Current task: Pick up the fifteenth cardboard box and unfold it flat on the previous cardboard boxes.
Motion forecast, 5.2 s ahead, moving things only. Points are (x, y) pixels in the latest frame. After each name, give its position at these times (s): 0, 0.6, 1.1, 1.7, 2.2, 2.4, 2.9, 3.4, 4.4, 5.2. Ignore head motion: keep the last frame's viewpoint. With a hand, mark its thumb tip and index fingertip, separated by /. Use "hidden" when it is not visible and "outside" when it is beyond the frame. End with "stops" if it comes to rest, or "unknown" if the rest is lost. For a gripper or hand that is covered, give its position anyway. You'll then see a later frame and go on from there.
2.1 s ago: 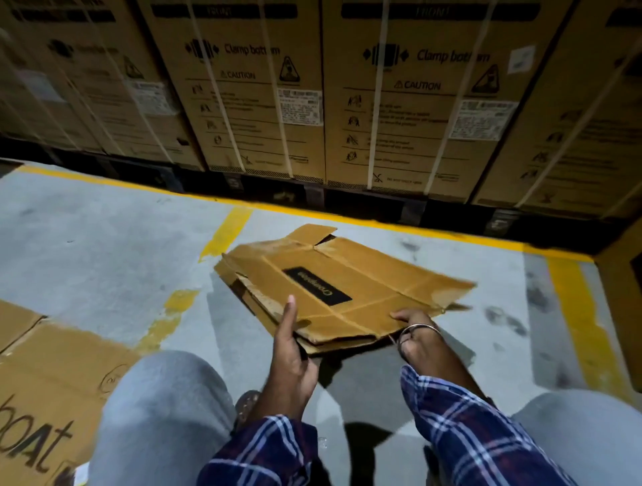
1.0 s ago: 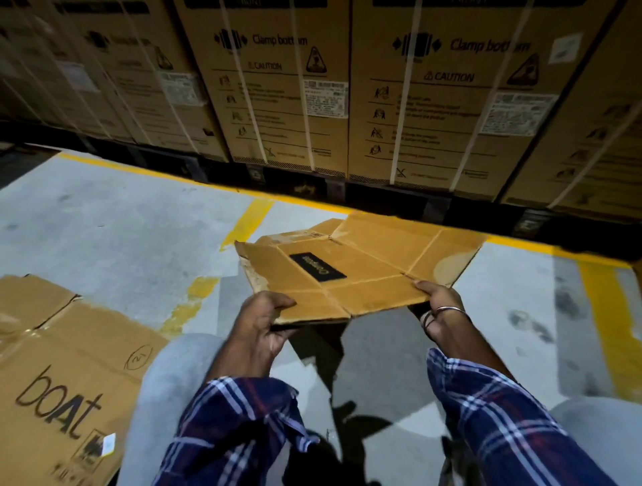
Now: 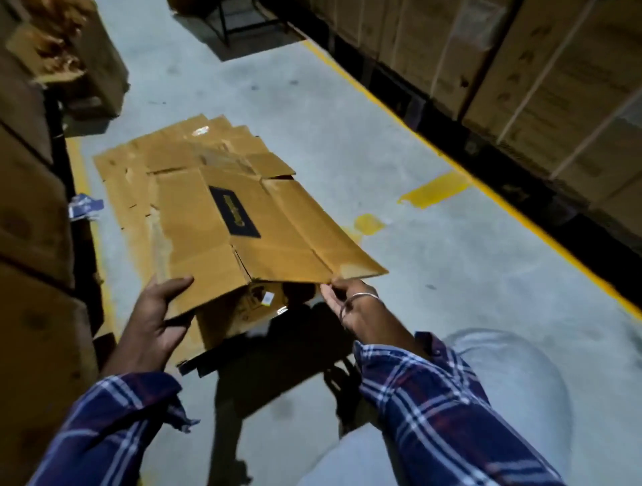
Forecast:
flattened brown Crompton cardboard box: (256, 225) (247, 238) (235, 248) (325, 250) stops
left hand: (189, 281)/(181, 271) (201, 319)/(187, 323) (199, 321)/(187, 325) (308, 281)/(313, 277) outside outside unknown
right hand: (326, 280)/(328, 278) (302, 262)/(314, 257) (290, 267)/(289, 265) (354, 230)/(345, 224) outside unknown

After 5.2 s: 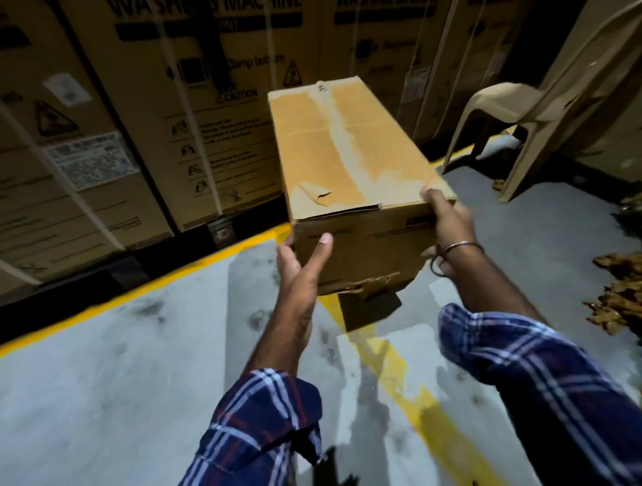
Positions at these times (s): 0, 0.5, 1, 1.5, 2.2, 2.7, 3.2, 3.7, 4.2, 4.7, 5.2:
brown Crompton cardboard box with torn tape marks: (356, 185) (84, 299) outside outside outside outside outside outside outside outside (11, 477)
left hand: (329, 234)/(297, 228) outside outside outside outside outside outside outside outside outside outside
right hand: (424, 186)/(425, 196) (121, 289)/(173, 277) outside/(22, 445) outside/(9, 426) (37, 429)/(43, 471) (84, 427)/(168, 369) outside/(83, 468) (6, 484)/(87, 465) (15, 473)/(79, 459) (20, 463)/(62, 420) outside

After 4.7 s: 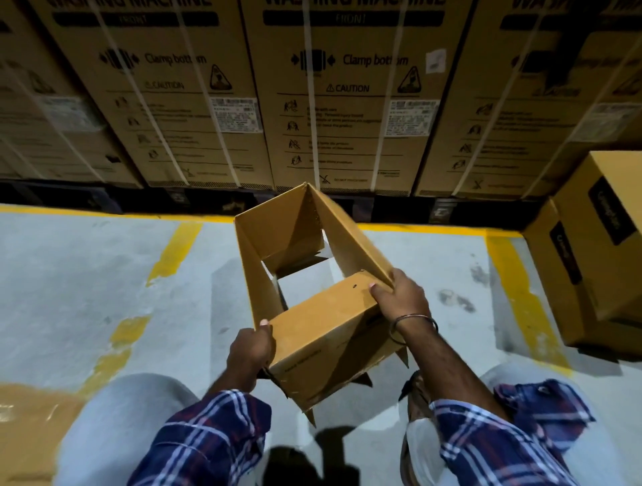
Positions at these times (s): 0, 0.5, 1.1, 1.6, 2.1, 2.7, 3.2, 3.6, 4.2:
brown Crompton cardboard box with torn tape marks: (319, 296) (323, 290) (307, 281) (322, 278) (300, 260) (313, 271) (315, 288) (306, 290) (295, 290)
left hand: (264, 316)/(260, 334) (270, 330)/(270, 339) (272, 335)/(267, 347) (286, 337)/(285, 341) (326, 345)/(332, 352) (339, 331)/(341, 352) (282, 331)/(285, 333) (337, 307)/(325, 288) (298, 303)/(287, 289)
right hand: (374, 281)/(386, 273) (312, 315)/(325, 312) (330, 333)/(345, 323) (321, 324)/(345, 345) (307, 318)/(324, 324) (336, 307)/(342, 322) (352, 293)/(347, 290) (338, 294)/(326, 298) (337, 301)/(323, 286)

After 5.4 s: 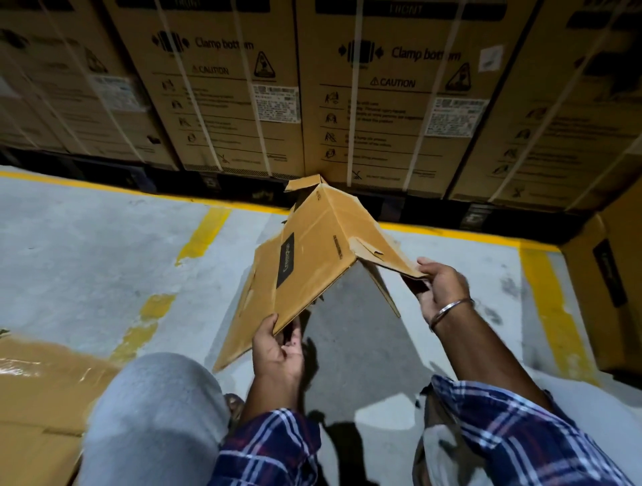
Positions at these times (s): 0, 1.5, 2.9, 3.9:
brown Crompton cardboard box with torn tape marks: (311, 261) (308, 240) outside outside
left hand: (284, 315)/(278, 316) (222, 242)/(224, 230) outside outside
right hand: (419, 269)/(417, 260) (380, 256)/(385, 252) outside/(7, 416) (9, 461)/(25, 449)

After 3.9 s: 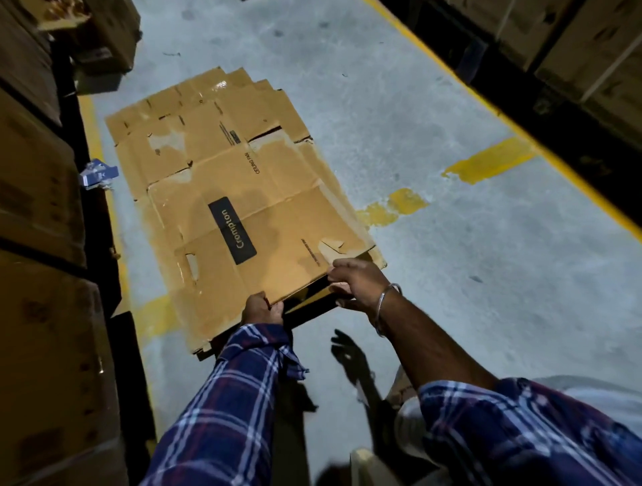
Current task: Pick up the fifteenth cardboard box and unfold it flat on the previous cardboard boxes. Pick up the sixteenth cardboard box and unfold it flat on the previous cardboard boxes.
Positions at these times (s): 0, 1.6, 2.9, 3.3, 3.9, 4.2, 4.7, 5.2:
brown Crompton cardboard box with torn tape marks: (263, 228) hidden hidden hidden hidden hidden (340, 228) (340, 228)

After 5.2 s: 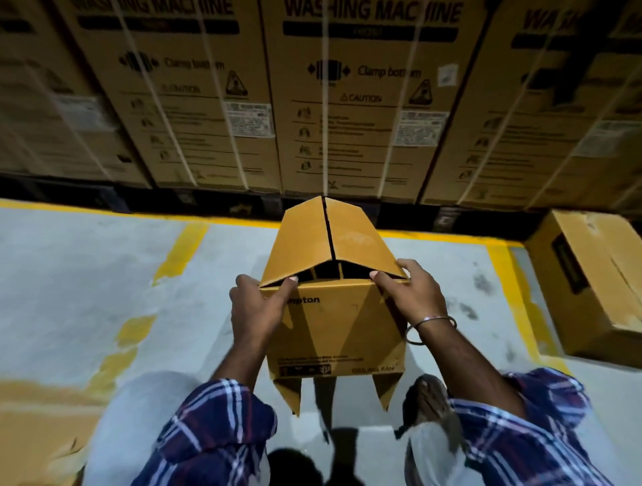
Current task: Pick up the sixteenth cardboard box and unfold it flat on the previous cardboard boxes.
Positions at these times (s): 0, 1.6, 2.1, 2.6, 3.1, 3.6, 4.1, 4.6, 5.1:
clean brown Crompton cardboard box with inner divider: (331, 291) (345, 310) (340, 300) (337, 293) (338, 296) (336, 297) (337, 301) (328, 326) (330, 301)
left hand: (292, 277)/(261, 287) (251, 338)/(269, 341) unknown
right hand: (373, 269)/(395, 259) (432, 306)/(422, 322) unknown

